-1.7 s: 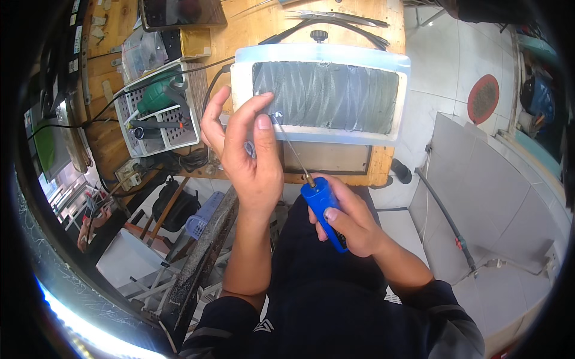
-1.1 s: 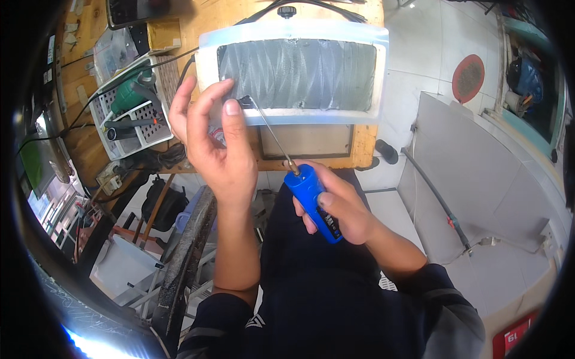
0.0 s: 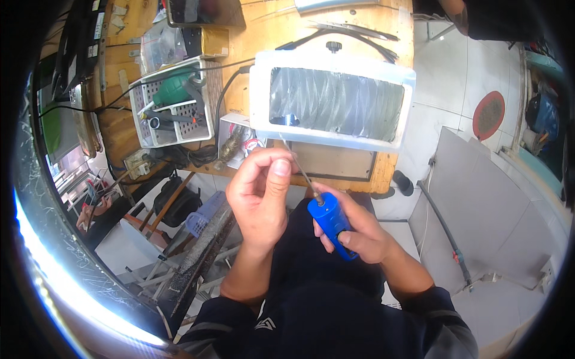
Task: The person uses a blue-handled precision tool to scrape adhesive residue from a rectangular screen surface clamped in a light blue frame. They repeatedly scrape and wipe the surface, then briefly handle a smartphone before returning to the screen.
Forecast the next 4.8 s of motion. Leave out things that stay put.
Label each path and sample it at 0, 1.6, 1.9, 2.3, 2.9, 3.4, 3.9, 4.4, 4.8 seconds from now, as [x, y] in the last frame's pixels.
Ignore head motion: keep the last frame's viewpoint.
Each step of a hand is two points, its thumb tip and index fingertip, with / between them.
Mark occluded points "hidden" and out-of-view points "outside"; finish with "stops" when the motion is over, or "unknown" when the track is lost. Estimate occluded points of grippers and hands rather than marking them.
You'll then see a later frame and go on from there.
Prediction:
blue-handled glue remover tool: [327, 215] [340, 189] [340, 185] [347, 192] [333, 247] [327, 201] [340, 208] [328, 209] [331, 216]
left hand: [279, 164]/[287, 157] [272, 127]/[281, 98] [272, 120]/[281, 95] [277, 114]/[272, 99] [182, 173]/[205, 187] [280, 115]/[283, 100] [281, 114]/[279, 105] [277, 114]/[273, 109] [272, 124]/[269, 120]
right hand: [338, 237]/[315, 183] [346, 191]/[325, 169] [345, 189]/[324, 165] [352, 203]/[330, 172] [342, 259]/[318, 219] [329, 210]/[315, 179] [340, 218]/[327, 183] [331, 218]/[317, 187] [334, 229]/[320, 191]

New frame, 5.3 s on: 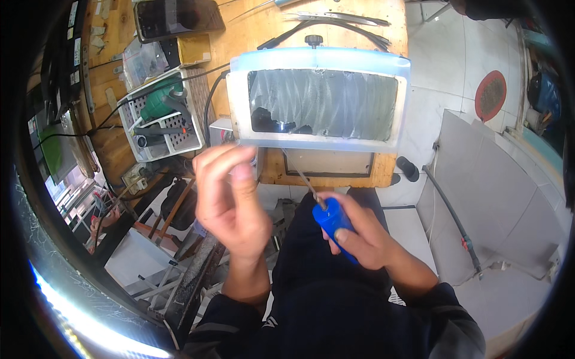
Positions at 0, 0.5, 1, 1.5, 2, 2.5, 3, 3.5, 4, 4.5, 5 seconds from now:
blue-handled glue remover tool: [332, 220] [328, 210] [336, 211] [336, 212] [339, 213] [343, 216] [344, 217] [350, 219] [351, 219] [354, 219] [357, 219]
left hand: [237, 161]/[246, 153] [272, 135]/[271, 123] [285, 123]/[271, 119] [299, 120]/[267, 115] [303, 121]/[268, 116] [316, 127]/[268, 115] [319, 124]/[268, 113] [320, 123]/[296, 108] [319, 121]/[295, 105] [336, 126]/[291, 107] [340, 128]/[289, 108]
right hand: [332, 234]/[317, 197] [332, 221]/[320, 185] [339, 221]/[327, 185] [339, 223]/[327, 188] [339, 225]/[330, 189] [341, 227]/[333, 190] [346, 229]/[338, 190] [350, 230]/[343, 192] [353, 232]/[345, 193] stops

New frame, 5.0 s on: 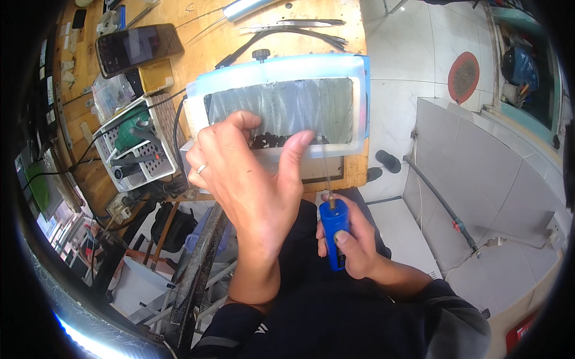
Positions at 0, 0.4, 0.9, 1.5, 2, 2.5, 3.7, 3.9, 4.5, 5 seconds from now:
blue-handled glue remover tool: [335, 222] [326, 220] [312, 205] [315, 203] [319, 204] [321, 203] [328, 200] [331, 199] [334, 201] [336, 202]
left hand: [303, 136]/[249, 124] [284, 134]/[250, 125] [230, 144]/[206, 121] [245, 135]/[220, 110] [241, 134]/[223, 107] [248, 133]/[221, 106] [259, 124]/[228, 108] [261, 124]/[231, 109] [267, 120]/[228, 107] [270, 122]/[232, 103]
right hand: [335, 234]/[324, 196] [328, 231]/[316, 195] [317, 215]/[297, 184] [319, 212]/[299, 182] [324, 213]/[303, 183] [325, 212]/[305, 182] [333, 209]/[314, 177] [336, 209]/[318, 177] [339, 211]/[320, 179] [342, 212]/[324, 179]

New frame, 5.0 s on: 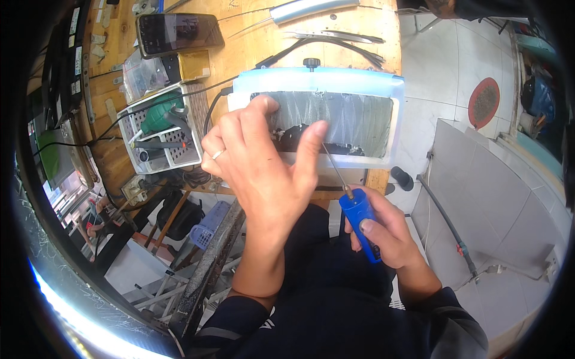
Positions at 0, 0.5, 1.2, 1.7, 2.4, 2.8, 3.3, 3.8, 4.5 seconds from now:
blue-handled glue remover tool: [357, 212] [357, 212] [361, 212] [363, 215] [366, 216] [366, 216] [367, 217] [369, 216] [365, 219]
left hand: [308, 127]/[274, 104] [313, 132]/[272, 105] [310, 130]/[267, 106] [320, 132]/[265, 105] [328, 135]/[270, 102] [331, 139]/[266, 104] [325, 140]/[311, 117] [325, 137]/[306, 112] [328, 141]/[299, 111]
right hand: [361, 221]/[347, 188] [362, 220]/[348, 188] [366, 223]/[352, 189] [368, 226]/[355, 190] [369, 227]/[358, 192] stops

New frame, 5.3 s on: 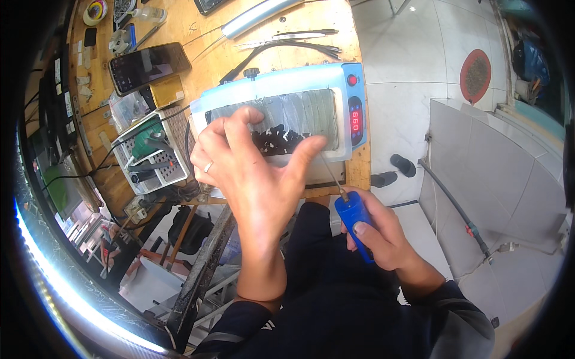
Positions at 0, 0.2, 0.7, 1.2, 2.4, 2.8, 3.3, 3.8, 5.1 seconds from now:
blue-handled glue remover tool: [352, 214] [354, 214] [356, 216] [335, 227] [300, 200] [299, 198] [302, 197] [298, 198] [305, 204]
left hand: [301, 139]/[254, 115] [297, 146]/[251, 118] [292, 148]/[252, 121] [234, 142]/[235, 137] [223, 151]/[223, 125] [224, 144]/[222, 122] [220, 130]/[222, 120] [227, 140]/[222, 122] [226, 143]/[225, 121]
right hand: [355, 223]/[344, 191] [357, 226]/[345, 192] [359, 229]/[348, 195] [343, 240]/[327, 206] [302, 207]/[287, 178] [301, 206]/[287, 177] [303, 205]/[289, 173] [301, 207]/[288, 176] [305, 211]/[292, 180]

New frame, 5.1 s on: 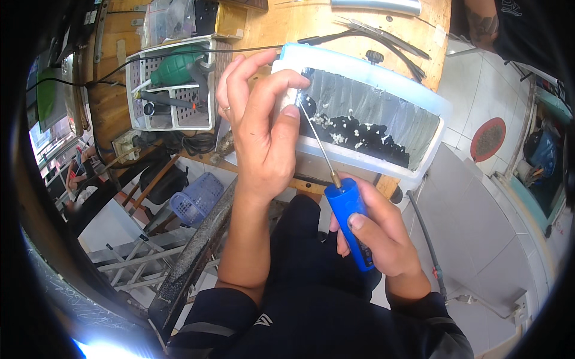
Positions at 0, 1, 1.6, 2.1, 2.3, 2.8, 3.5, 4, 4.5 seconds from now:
right hand: [350, 215]/[336, 176] [350, 215]/[336, 176] [353, 216]/[336, 181] [353, 216]/[340, 177] [346, 220]/[336, 180] [346, 219]/[338, 179] [351, 217]/[347, 177] [353, 221]/[350, 181] [356, 224]/[353, 184]

